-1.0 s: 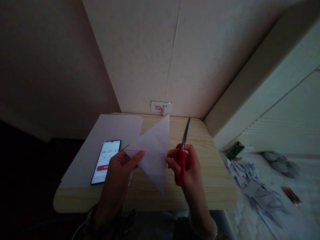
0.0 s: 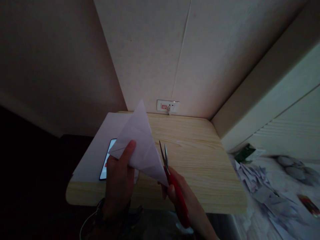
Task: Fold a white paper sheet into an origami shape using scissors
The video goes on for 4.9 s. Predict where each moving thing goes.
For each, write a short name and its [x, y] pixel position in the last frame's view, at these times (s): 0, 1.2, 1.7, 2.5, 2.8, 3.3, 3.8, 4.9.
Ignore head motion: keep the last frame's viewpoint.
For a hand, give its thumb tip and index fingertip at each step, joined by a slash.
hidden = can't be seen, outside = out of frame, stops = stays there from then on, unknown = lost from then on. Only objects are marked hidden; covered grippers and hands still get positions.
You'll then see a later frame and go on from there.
folded white paper: [140, 145] [143, 149] [144, 149] [154, 158] [157, 160] [160, 160] [159, 161] [155, 182]
red-handled scissors: [171, 181] [171, 184] [172, 183] [180, 167] [183, 162] [187, 161] [194, 159] [199, 159]
left hand: [140, 159]/[133, 144] [142, 143]/[139, 144] [141, 141]/[139, 141] [151, 149]/[147, 147] [156, 152]/[153, 152] [156, 150]/[154, 149] [152, 147]/[153, 149] [157, 164]/[152, 165]
right hand: [170, 185]/[160, 185] [159, 184]/[162, 192] [164, 186]/[167, 195] unknown

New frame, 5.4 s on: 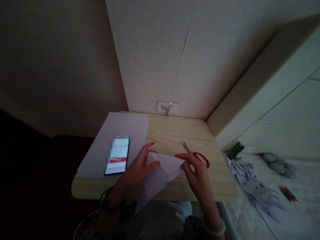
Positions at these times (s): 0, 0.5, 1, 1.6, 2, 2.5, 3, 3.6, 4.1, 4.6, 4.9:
folded white paper: [158, 173] [166, 170] [170, 168] [174, 174] [169, 161] [173, 162] [173, 162] [174, 168] [169, 167] stops
left hand: [160, 159]/[156, 144] [163, 159]/[161, 149] [162, 160]/[164, 153] [165, 156]/[167, 158] [156, 148]/[157, 149] [164, 154]/[162, 156] [165, 156]/[163, 155] [172, 166]/[169, 160] [171, 165]/[167, 156] stops
right hand: [180, 162]/[174, 156] [184, 152]/[185, 164] [189, 152]/[184, 154] [200, 159]/[187, 155] [195, 151]/[192, 141] [184, 155]/[183, 163] [182, 156]/[181, 163] [180, 163]/[181, 169] [176, 163]/[176, 168] stops

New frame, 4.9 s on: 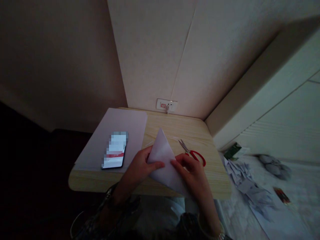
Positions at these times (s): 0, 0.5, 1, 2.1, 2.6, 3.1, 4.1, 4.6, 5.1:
folded white paper: [165, 165] [166, 165] [159, 170] [167, 156] [161, 144] [165, 149] [162, 151] [160, 153] [160, 153]
left hand: [166, 163]/[163, 153] [160, 151]/[157, 152] [156, 146]/[156, 152] [157, 156]/[156, 152] [149, 145]/[146, 142] [153, 149]/[153, 143] [154, 152]/[155, 144] [154, 155]/[158, 151] [153, 159]/[157, 148]
right hand: [172, 160]/[172, 166] [174, 160]/[175, 169] [169, 163]/[172, 173] [175, 153]/[175, 162] [174, 159]/[174, 156] [181, 158]/[172, 156] [172, 156]/[170, 151] [169, 157]/[166, 154] [166, 160]/[164, 145]

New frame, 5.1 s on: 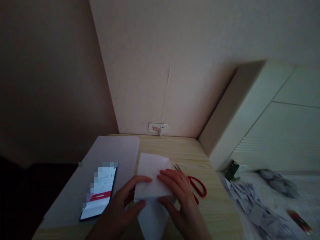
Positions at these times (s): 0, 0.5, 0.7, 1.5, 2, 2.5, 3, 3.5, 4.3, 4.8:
folded white paper: [153, 190] [151, 206] [154, 210] [162, 204] [157, 211] [156, 207] [158, 223] [156, 220] [158, 208] [161, 202]
left hand: [145, 201]/[149, 183] [144, 185]/[148, 190] [147, 187]/[151, 192] [149, 185]/[150, 176] [146, 184]/[156, 185] [155, 185]/[154, 183] [161, 196]/[164, 202] [163, 198]/[165, 203] [160, 196]/[159, 203] [159, 197]/[155, 205]
right hand: [160, 198]/[156, 180] [162, 191]/[163, 199] [162, 191]/[161, 199] [165, 188]/[163, 198] [168, 192]/[164, 185] [162, 193]/[162, 205] [162, 190]/[162, 201] [162, 190]/[161, 201] [162, 184]/[162, 195] [173, 180]/[172, 190]

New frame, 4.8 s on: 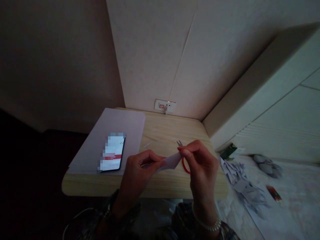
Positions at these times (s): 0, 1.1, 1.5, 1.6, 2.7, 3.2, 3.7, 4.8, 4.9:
folded white paper: [168, 163] [160, 159] [162, 162] [162, 164] [163, 169] [160, 169] [159, 169] [154, 175] [153, 175]
left hand: [165, 160]/[162, 165] [152, 155]/[154, 156] [155, 158]/[155, 159] [156, 157]/[155, 160] [163, 161]/[162, 164] [158, 156]/[163, 163] [151, 154]/[158, 162] [157, 152]/[154, 147] [160, 156]/[156, 143]
right hand: [181, 147]/[179, 154] [169, 158]/[170, 162] [175, 159]/[174, 168] [174, 159]/[173, 166] [170, 160]/[168, 170] [170, 162]/[168, 170] [170, 162]/[166, 170] [165, 160]/[162, 159] [168, 158]/[165, 154]

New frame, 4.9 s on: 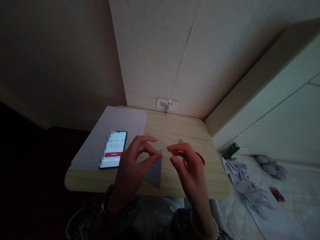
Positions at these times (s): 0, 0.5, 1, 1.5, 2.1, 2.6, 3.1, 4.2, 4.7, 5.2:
folded white paper: [154, 173] [159, 164] [159, 156] [156, 156] [157, 155] [159, 157] [161, 161] [160, 159] [160, 158] [164, 159]
left hand: [161, 154]/[156, 142] [158, 160]/[160, 144] [149, 155]/[157, 163] [147, 150]/[149, 152] [152, 149]/[149, 150] [150, 145]/[156, 145] [151, 151]/[156, 145] [156, 158]/[158, 157] [154, 153]/[155, 155] [158, 151]/[156, 151]
right hand: [168, 156]/[166, 153] [178, 154]/[177, 157] [173, 164]/[170, 165] [179, 160]/[181, 164] [173, 157]/[173, 155] [176, 157]/[174, 152] [175, 164]/[174, 159] [174, 167]/[175, 169] [171, 164]/[176, 169] [178, 159]/[189, 140]

